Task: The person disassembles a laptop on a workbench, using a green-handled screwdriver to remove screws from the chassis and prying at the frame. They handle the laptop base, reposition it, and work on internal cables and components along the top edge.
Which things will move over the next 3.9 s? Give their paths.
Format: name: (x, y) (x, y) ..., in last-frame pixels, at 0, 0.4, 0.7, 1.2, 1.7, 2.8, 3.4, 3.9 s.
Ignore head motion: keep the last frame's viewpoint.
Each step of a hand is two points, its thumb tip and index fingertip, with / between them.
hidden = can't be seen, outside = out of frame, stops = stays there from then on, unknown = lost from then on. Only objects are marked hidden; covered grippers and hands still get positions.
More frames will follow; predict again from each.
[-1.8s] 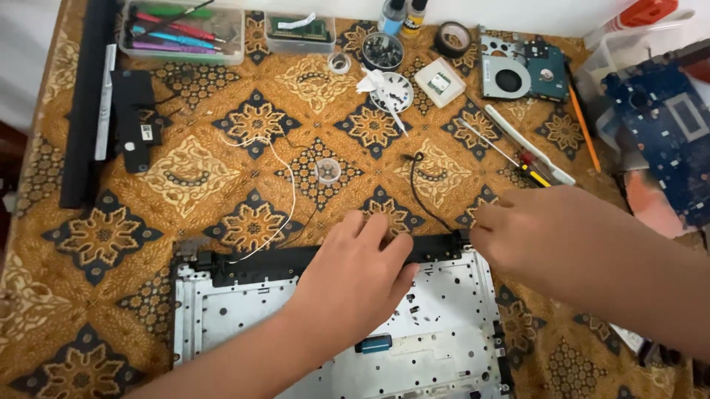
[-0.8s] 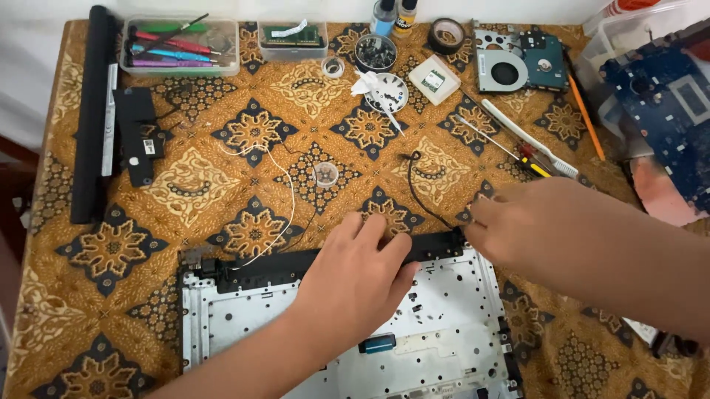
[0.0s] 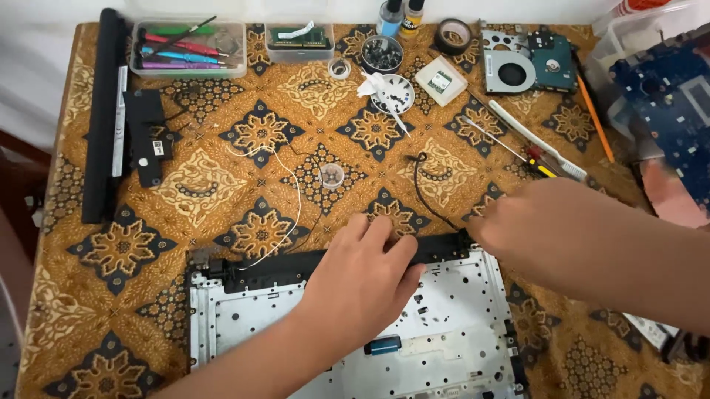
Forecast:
green-handled screwdriver: hidden hidden hidden hidden (566, 211) (487, 339) (463, 325) (535, 308)
tiny screw: hidden hidden hidden hidden hidden hidden (435, 310) (467, 282)
left hand: (421, 266)/(400, 259) (422, 267)/(399, 261) (422, 267)/(402, 258) (424, 268)/(403, 256) (360, 179)/(353, 159) (419, 311)/(418, 298) (428, 314)/(425, 302) (467, 287)/(463, 281)
right hand: (533, 236)/(517, 248) (500, 242)/(519, 241) (535, 243)/(510, 251) (509, 241)/(519, 244) (557, 211)/(548, 205) (512, 330)/(530, 366) (477, 315)/(509, 353) (543, 326)/(547, 298)

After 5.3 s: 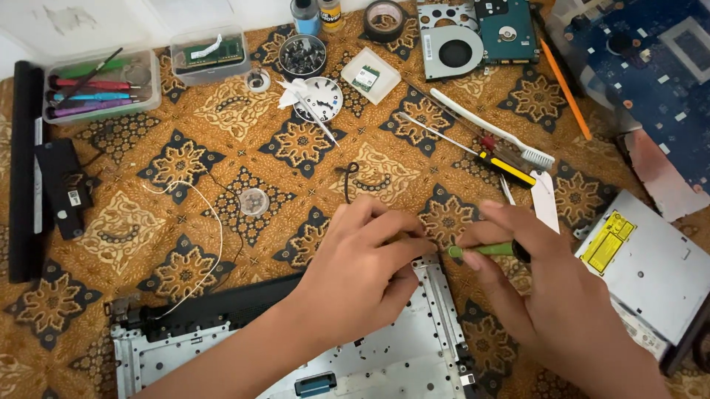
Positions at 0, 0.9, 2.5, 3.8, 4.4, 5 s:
green-handled screwdriver: (484, 250) (471, 236) (439, 250) hidden hidden hidden
left hand: (405, 257)/(434, 255) (397, 324)/(406, 293) (401, 350)/(392, 298) stops
right hand: (477, 263)/(483, 206) (462, 260)/(463, 232) (483, 356)/(485, 267) (471, 260)/(483, 258) (495, 239)/(493, 256) (505, 244)/(476, 251)

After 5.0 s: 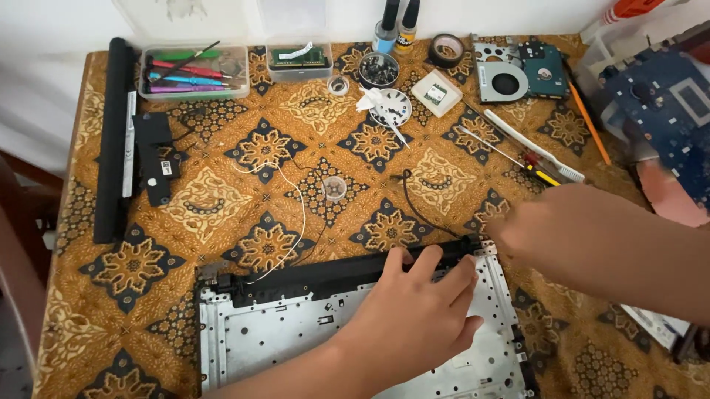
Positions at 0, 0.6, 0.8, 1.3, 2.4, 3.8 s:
right hand: (555, 241)/(529, 247) (535, 244)/(533, 244) (574, 251)/(539, 239) (541, 239)/(538, 241) (509, 233)/(531, 229) (522, 244)/(564, 245)

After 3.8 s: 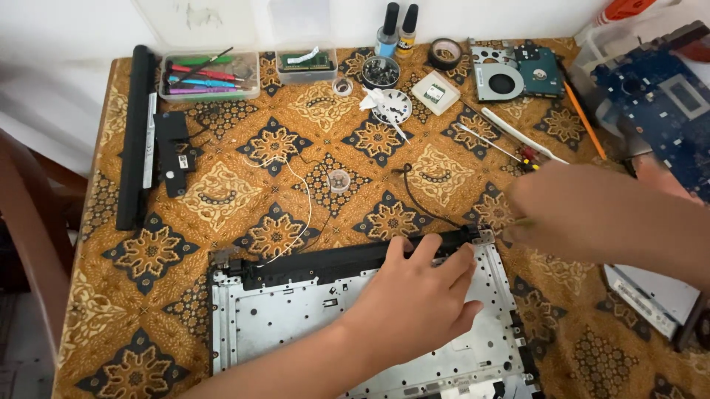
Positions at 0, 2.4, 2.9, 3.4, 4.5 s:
green-handled screwdriver: (517, 224) (535, 259) (535, 259) (535, 259) hidden
laptop chassis with silver plate and black frame: (364, 323) (375, 355) (372, 338) (378, 354) (329, 367)
left hand: (480, 306)/(460, 271) outside outside (201, 318)/(196, 306) (207, 281)/(198, 285)
right hand: (518, 232)/(558, 231) outside unknown

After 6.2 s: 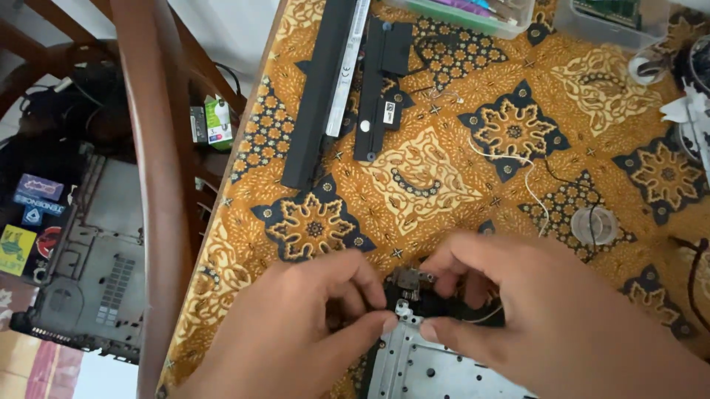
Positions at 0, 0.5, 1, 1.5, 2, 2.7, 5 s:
laptop chassis with silver plate and black frame: (477, 375) (478, 355) (458, 345) (474, 350) (482, 353) (472, 355) (465, 362)
left hand: (388, 322)/(372, 313) (393, 327)/(383, 321) (383, 316)/(373, 317) (383, 318)/(376, 308) (383, 337)/(397, 315) (369, 321)/(397, 320) (399, 312)/(382, 299)
right hand: (422, 331)/(430, 291) (428, 328)/(443, 315) (430, 346)/(461, 343) (443, 357)/(434, 326) (492, 375)/(482, 353) (484, 370)/(493, 372) (455, 367)/(462, 367)

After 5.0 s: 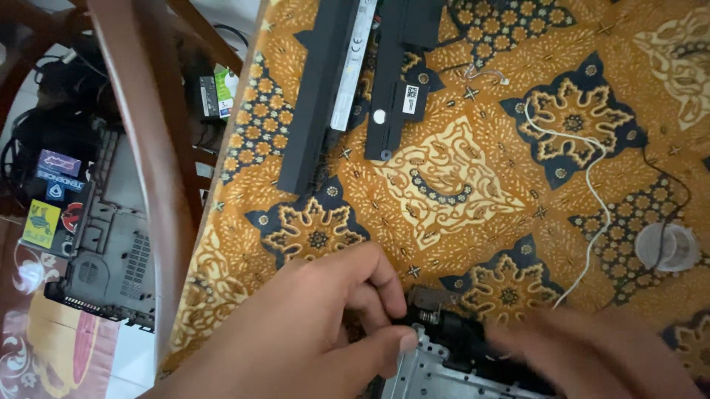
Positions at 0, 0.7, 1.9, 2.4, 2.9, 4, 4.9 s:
laptop chassis with silver plate and black frame: (483, 379) outside outside outside outside outside outside
left hand: (408, 341)/(390, 323) (407, 328)/(406, 319) (344, 375)/(391, 330) (337, 370)/(386, 326) (331, 364)/(394, 320) (392, 345)/(409, 324) (377, 359)/(414, 319)
right hand: (470, 372)/(477, 371) (424, 345)/(442, 308) (437, 373)/(415, 320) (437, 360)/(413, 323) (439, 361)/(404, 337) (440, 347)/(424, 276) (477, 387)/(475, 295)

